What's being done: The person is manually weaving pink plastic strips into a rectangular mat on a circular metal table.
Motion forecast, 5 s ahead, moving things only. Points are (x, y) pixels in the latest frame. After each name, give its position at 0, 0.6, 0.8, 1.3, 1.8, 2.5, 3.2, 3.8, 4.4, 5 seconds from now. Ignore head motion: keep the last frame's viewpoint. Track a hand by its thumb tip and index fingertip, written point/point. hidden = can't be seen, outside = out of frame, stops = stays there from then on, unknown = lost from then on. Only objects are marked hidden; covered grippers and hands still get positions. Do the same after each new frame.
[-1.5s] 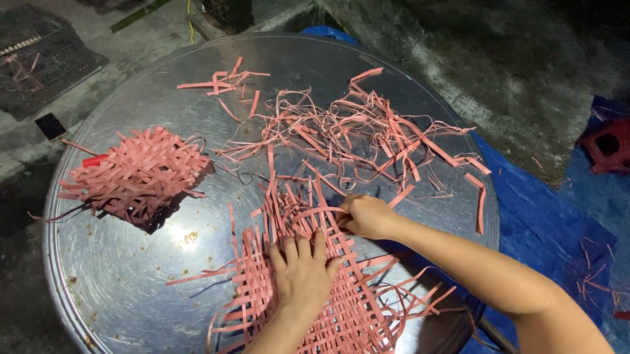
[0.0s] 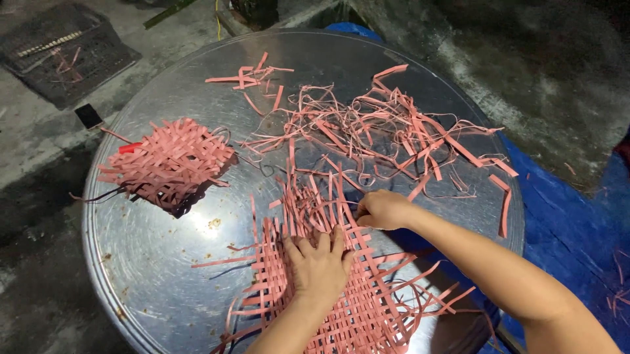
pink plastic strip: (327, 206) (326, 211) (326, 211) (326, 213) (328, 213) (336, 209) (355, 137) (345, 158) (338, 156) (331, 161)
left hand: (353, 254)/(337, 227) (334, 266)/(306, 236) (333, 265)/(306, 236) (333, 262)/(308, 240) (330, 262)/(309, 241) (334, 258)/(324, 231) (334, 259)/(324, 230) (322, 272)/(320, 242) (334, 258)/(343, 225) (334, 258)/(348, 230)
right hand: (358, 221)/(363, 224) (363, 221)/(377, 217) (363, 222)/(376, 221) (363, 223)/(368, 227) (364, 224)/(370, 227) (365, 217)/(368, 216) (374, 164)/(378, 178) (364, 181)/(371, 192) (353, 182)/(357, 188) (351, 191)/(354, 197)

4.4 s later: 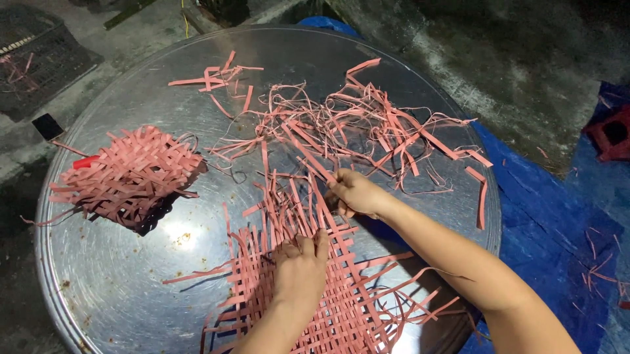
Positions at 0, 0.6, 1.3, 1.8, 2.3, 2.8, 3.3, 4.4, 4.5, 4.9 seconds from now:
pink plastic strip: (311, 158) (304, 164) (287, 200) (292, 221) (280, 237) (285, 256) (293, 251) (279, 254) stops
left hand: (313, 265)/(321, 230) (314, 265)/(327, 234) (321, 266)/(324, 233) (324, 267)/(323, 233) (324, 269)/(324, 235) (326, 285)/(328, 246) stops
right hand: (329, 184)/(333, 191) (327, 195)/(331, 200) (325, 214)/(324, 221) (323, 218)/(312, 227) (324, 224)/(315, 229) (331, 233)/(327, 232) (349, 230)/(352, 234) (342, 231)/(349, 230) (342, 232)/(349, 230) (346, 228)/(351, 232)

